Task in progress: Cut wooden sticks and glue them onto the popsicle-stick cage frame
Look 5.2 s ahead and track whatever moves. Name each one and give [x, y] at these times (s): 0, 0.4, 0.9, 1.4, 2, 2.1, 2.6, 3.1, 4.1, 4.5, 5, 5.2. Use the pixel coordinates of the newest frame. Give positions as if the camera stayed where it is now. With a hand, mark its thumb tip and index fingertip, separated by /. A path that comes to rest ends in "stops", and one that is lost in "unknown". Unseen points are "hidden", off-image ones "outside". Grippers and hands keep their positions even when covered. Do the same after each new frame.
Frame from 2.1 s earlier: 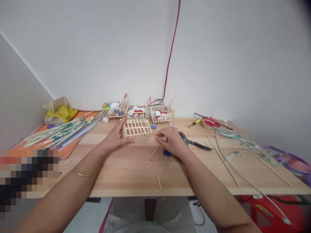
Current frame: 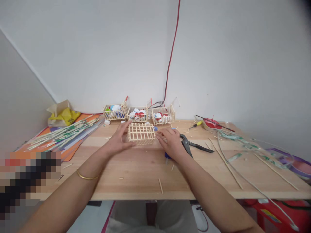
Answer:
wooden stick cage frame: [142, 133] [145, 139] [146, 142] [146, 142] [147, 142] [147, 143] [142, 138] [143, 140] stops
blue hot glue gun: [167, 155] [167, 155] [167, 155] [167, 155] [167, 155] [167, 155] [173, 150] [174, 145] [166, 143] [166, 143] [168, 143] [176, 141]
left hand: [136, 143]/[133, 121] [137, 149]/[140, 127] [137, 152]/[141, 128] [136, 150]/[142, 140] [137, 153]/[140, 127] [139, 153]/[141, 127] [137, 148]/[135, 123] [139, 147]/[135, 124] [138, 145]/[135, 126] stops
right hand: [159, 137]/[157, 134] [155, 141]/[153, 132] [154, 141]/[152, 134] [154, 142]/[152, 142] [161, 135]/[158, 135] [167, 130]/[164, 130] [178, 152]/[179, 146] [175, 154]/[174, 147] [161, 150]/[165, 151] [161, 150]/[164, 151] [162, 151]/[167, 152] [169, 148]/[172, 146]

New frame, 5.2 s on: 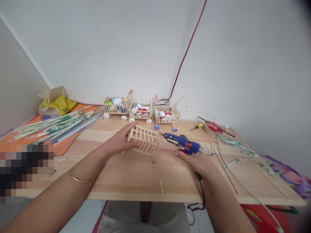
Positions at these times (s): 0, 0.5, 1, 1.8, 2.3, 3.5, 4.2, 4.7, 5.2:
blue hot glue gun: [183, 143] [174, 151] [182, 154] [178, 154] [181, 150] [169, 160] stops
cut wooden stick: [168, 140] [168, 140] [168, 140] [168, 140] [168, 140] [160, 143] [158, 142] hidden hidden
left hand: [141, 143]/[138, 122] [139, 151]/[139, 123] [140, 147]/[142, 126] [141, 145]/[141, 126] [141, 145]/[141, 126] [138, 150]/[142, 127] [138, 153]/[142, 128] [135, 149]/[140, 140] [136, 154]/[141, 126]
right hand: [174, 150]/[176, 148] [177, 158]/[178, 154] [175, 159]/[183, 161] [169, 159]/[178, 160] [174, 159]/[181, 155] [161, 145]/[160, 146] [160, 145]/[157, 143] [155, 147]/[152, 144] [149, 150]/[150, 133]

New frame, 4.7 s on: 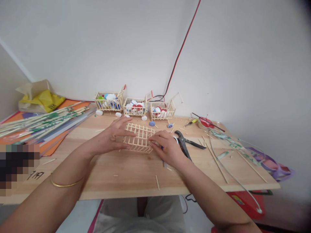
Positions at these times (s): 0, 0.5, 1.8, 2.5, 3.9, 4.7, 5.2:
wooden stick cage frame: [139, 138] [140, 139] [143, 132] [145, 135] [146, 138] [143, 137] [141, 131]
left hand: [131, 146]/[135, 137] [132, 152]/[136, 123] [135, 143]/[137, 117] [136, 146]/[141, 124] [138, 150]/[142, 126] [137, 143]/[136, 120] [130, 127]/[135, 126]
right hand: [150, 144]/[147, 141] [145, 147]/[145, 130] [160, 133]/[157, 122] [155, 135]/[153, 129] [153, 139]/[154, 128] [150, 145]/[151, 128] [155, 150]/[157, 119]

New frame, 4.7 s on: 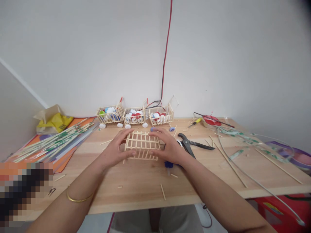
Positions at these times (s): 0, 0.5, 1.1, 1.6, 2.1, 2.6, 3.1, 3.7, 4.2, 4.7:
wooden stick cage frame: [143, 145] [139, 140] [143, 139] [143, 141] [143, 142] [139, 138] [142, 141] [142, 142] [141, 144] [139, 145]
left hand: [137, 152]/[135, 129] [127, 137]/[134, 135] [123, 133]/[136, 140] [133, 144]/[134, 147] [132, 144]/[135, 142] [131, 147]/[129, 127] [129, 147]/[130, 124] [130, 154]/[132, 127] [132, 152]/[130, 127] [132, 155]/[127, 125]
right hand: [150, 153]/[149, 135] [155, 158]/[153, 126] [157, 138]/[154, 130] [158, 135]/[155, 132] [157, 138]/[154, 132] [159, 146]/[154, 131] [158, 135]/[155, 134] [155, 142]/[154, 134] [153, 144]/[152, 132] [155, 140]/[156, 130]

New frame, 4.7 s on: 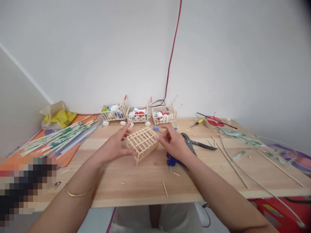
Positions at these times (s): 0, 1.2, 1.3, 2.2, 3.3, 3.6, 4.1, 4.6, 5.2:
wooden stick cage frame: [142, 143] [141, 143] [141, 143] [143, 137] [139, 128] [140, 128] [142, 127] [145, 128] [143, 132]
left hand: [136, 152]/[131, 123] [133, 154]/[136, 132] [133, 152]/[136, 132] [143, 152]/[143, 131] [116, 130]/[140, 126] [118, 132]/[142, 128] [122, 131]/[144, 130] [110, 120]/[109, 127] [130, 137]/[133, 129]
right hand: [159, 139]/[159, 128] [151, 156]/[150, 133] [151, 156]/[150, 133] [152, 151]/[150, 133] [145, 154]/[145, 141] [147, 152]/[145, 143] [153, 147]/[150, 143] [155, 145]/[152, 141] [153, 147]/[149, 146]

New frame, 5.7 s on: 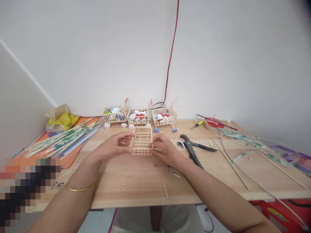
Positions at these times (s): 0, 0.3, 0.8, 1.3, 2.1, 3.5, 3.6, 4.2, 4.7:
pair of cut wooden sticks: [112, 141] [112, 141] [112, 141] [115, 139] [119, 137] [122, 137] [122, 137] [123, 138] [123, 143]
left hand: [132, 150]/[136, 137] [134, 150]/[133, 150] [119, 129]/[118, 129] unknown

